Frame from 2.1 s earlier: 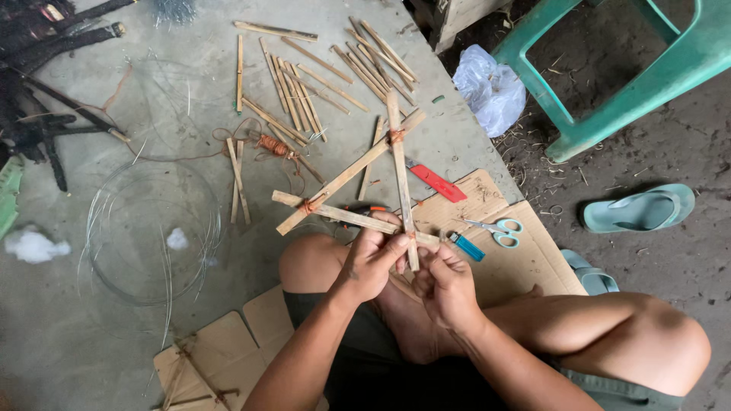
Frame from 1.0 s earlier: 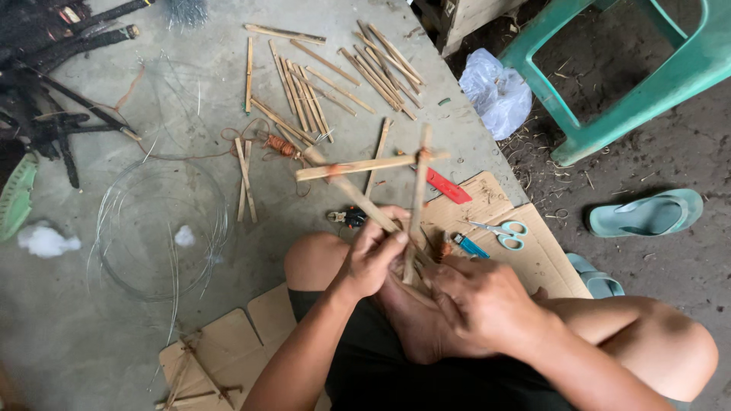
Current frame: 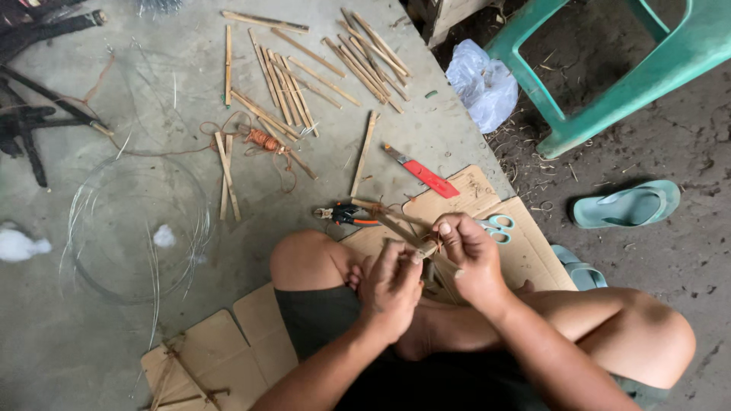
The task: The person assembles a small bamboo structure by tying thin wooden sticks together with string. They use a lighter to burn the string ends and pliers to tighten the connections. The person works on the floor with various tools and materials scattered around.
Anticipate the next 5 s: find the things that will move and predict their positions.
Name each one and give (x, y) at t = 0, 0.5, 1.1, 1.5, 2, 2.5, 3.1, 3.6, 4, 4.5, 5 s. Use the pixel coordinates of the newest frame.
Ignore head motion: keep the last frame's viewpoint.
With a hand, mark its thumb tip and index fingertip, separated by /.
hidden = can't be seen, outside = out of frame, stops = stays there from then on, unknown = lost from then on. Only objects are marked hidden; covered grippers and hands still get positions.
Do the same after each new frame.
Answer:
triangular bamboo stick frame: (413, 234) (404, 244) (387, 262) (451, 202) (444, 202) (440, 204) (441, 203) (376, 185) (411, 198) (410, 193) (425, 182)
length of orange string: (437, 242) (440, 252) (445, 266) (448, 277) (437, 268) (431, 267) (438, 262) (472, 238) (484, 213) (421, 214) (438, 232)
left hand: (419, 262)/(415, 258) (405, 252)/(400, 238) (405, 290)/(403, 270) (427, 285)/(426, 292) (408, 267)/(419, 267) (406, 259)/(423, 259) (436, 270)/(430, 270) (380, 243)/(376, 241) (411, 254)/(407, 253) (424, 246)/(419, 248) (420, 246)/(420, 251)
right hand: (442, 225)/(434, 231) (416, 231)/(412, 236) (412, 259)/(406, 266) (461, 256)/(460, 252) (453, 254)/(450, 250) (443, 260)/(444, 249) (444, 252)/(444, 242) (567, 250)/(561, 233) (641, 162)/(620, 151) (460, 164)/(440, 154) (465, 237)/(454, 208)

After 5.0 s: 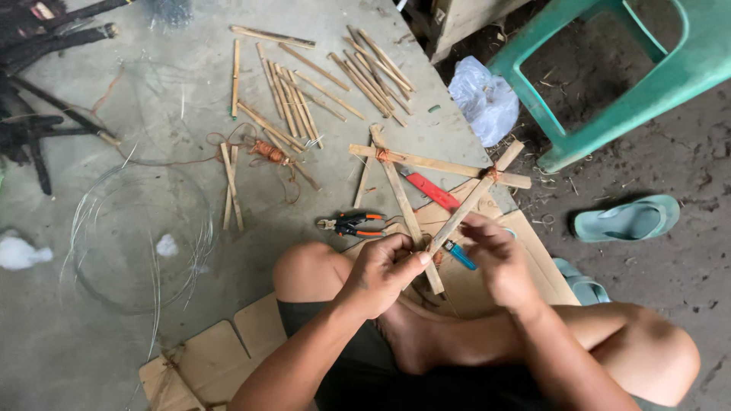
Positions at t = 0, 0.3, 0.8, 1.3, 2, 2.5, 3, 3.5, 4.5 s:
triangular bamboo stick frame: (432, 195) (417, 185) (369, 175) (418, 205) (366, 194) (425, 213) (436, 211) (425, 195) (434, 214)
length of orange string: (443, 244) (427, 243) (395, 255) (421, 253) (441, 241) (451, 210) (456, 257) (442, 260) (416, 266)
left hand: (425, 258)/(425, 263) (423, 253)/(428, 250) (392, 222)/(385, 219) (407, 262)/(400, 257) (360, 243)/(352, 238) (420, 273)/(412, 275) (423, 269)/(416, 274) (422, 258)/(425, 258) (414, 270)/(399, 263)
right hand: (469, 250)/(459, 221) (435, 243)/(428, 244) (404, 273)/(398, 268) (449, 264)/(441, 255) (533, 262)/(518, 243) (490, 195)/(481, 182) (528, 245)/(518, 235) (434, 259)/(423, 258) (452, 282)/(437, 258)

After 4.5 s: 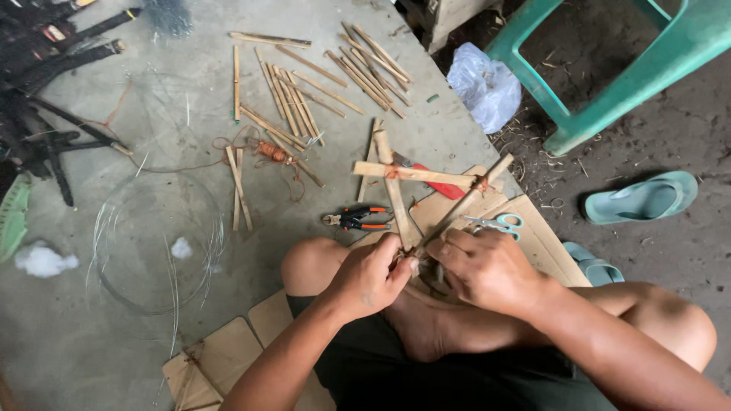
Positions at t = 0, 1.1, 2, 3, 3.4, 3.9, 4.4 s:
triangular bamboo stick frame: (428, 204) (425, 213) (442, 212) (390, 201) (381, 202) (391, 197) (386, 205)
length of orange string: (413, 257) (439, 229) hidden hidden (422, 238) (433, 230) (435, 236)
left hand: (412, 261)/(397, 255) (423, 268)/(413, 273) (434, 273)/(431, 276) (420, 240)/(414, 248) (404, 234)/(410, 251) (408, 251)/(406, 243) (416, 257)/(424, 246)
right hand: (450, 270)/(433, 247) (462, 189)/(448, 180) (442, 257)/(434, 256) (426, 256)/(421, 253) (430, 255)/(426, 256) (448, 239)/(444, 246) (452, 247)/(448, 250)

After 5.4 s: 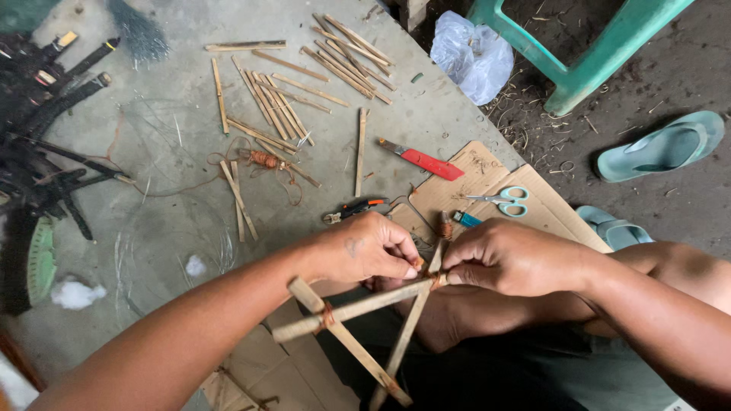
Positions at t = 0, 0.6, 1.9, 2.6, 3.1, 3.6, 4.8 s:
triangular bamboo stick frame: (383, 325) (374, 296) (391, 318) (358, 289) (388, 307) (371, 287) (381, 288)
length of orange string: (434, 276) (415, 266) (432, 310) (409, 268) (423, 279) (422, 270) (412, 247)
left hand: (413, 274)/(417, 273) (409, 270)/(404, 265) (427, 320)/(417, 316) (391, 262)/(386, 262) (426, 292)/(419, 295) (397, 260)/(396, 261) (399, 238)/(394, 242)
right hand: (454, 281)/(441, 274) (433, 270)/(427, 261) (438, 290)/(430, 287) (428, 294)/(423, 288) (423, 259)/(410, 256) (432, 279)/(427, 278) (439, 263)/(437, 258)

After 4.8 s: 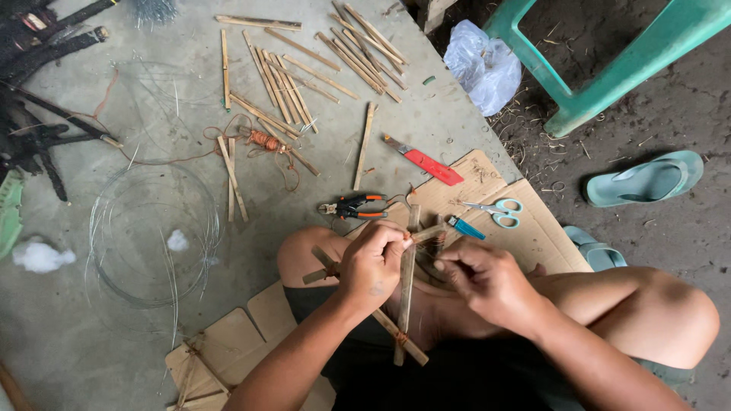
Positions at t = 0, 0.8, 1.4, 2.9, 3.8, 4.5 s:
triangular bamboo stick frame: (383, 285) (404, 294) (407, 325) (389, 307) (405, 278) (400, 284)
length of orange string: (418, 247) (411, 235) (390, 269) (388, 263) hidden hidden
left hand: (406, 236)/(401, 240) (398, 231)/(392, 232) (390, 271)/(388, 273) (387, 266)/(378, 250) (401, 233)/(404, 212) (404, 239)/(404, 212)
right hand: (443, 266)/(442, 260) (431, 238)/(428, 239) (399, 268)/(406, 261) (396, 272)/(394, 268) (414, 243)/(409, 239) (413, 249)/(409, 246)

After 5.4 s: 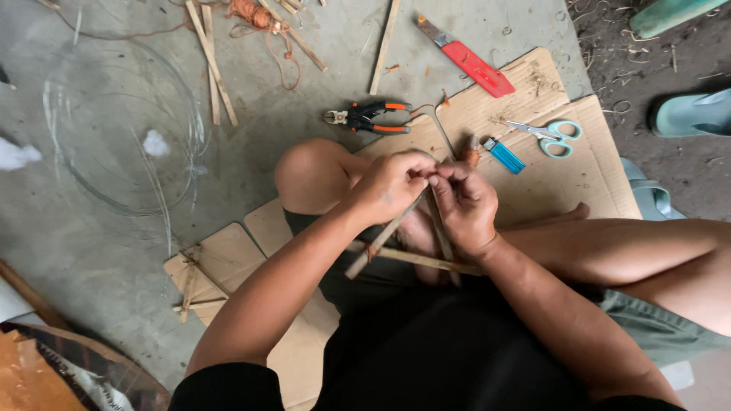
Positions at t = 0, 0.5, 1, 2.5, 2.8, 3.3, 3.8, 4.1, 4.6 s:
triangular bamboo stick frame: (418, 234) (377, 203) (375, 199) (390, 219) (396, 221) (398, 217) (368, 213) (352, 216) (363, 216)
length of orange string: hidden hidden (369, 141) (404, 166) (401, 172) (378, 170) (355, 169) (341, 168) (356, 167)
left hand: (425, 179)/(437, 167) (374, 152)/(376, 143) (363, 141)/(361, 138) (385, 171)/(384, 152) (393, 169)/(388, 143) (395, 167)/(388, 151) (349, 165)/(344, 161) (339, 169)/(333, 170) (348, 168)/(343, 169)
right hand: (433, 180)/(440, 173) (378, 146)/(383, 140) (376, 143)/(378, 136) (424, 144)/(422, 130) (414, 184)/(422, 163) (398, 171)/(392, 168) (361, 164)/(357, 164) (369, 162)/(355, 145) (373, 182)/(376, 177)

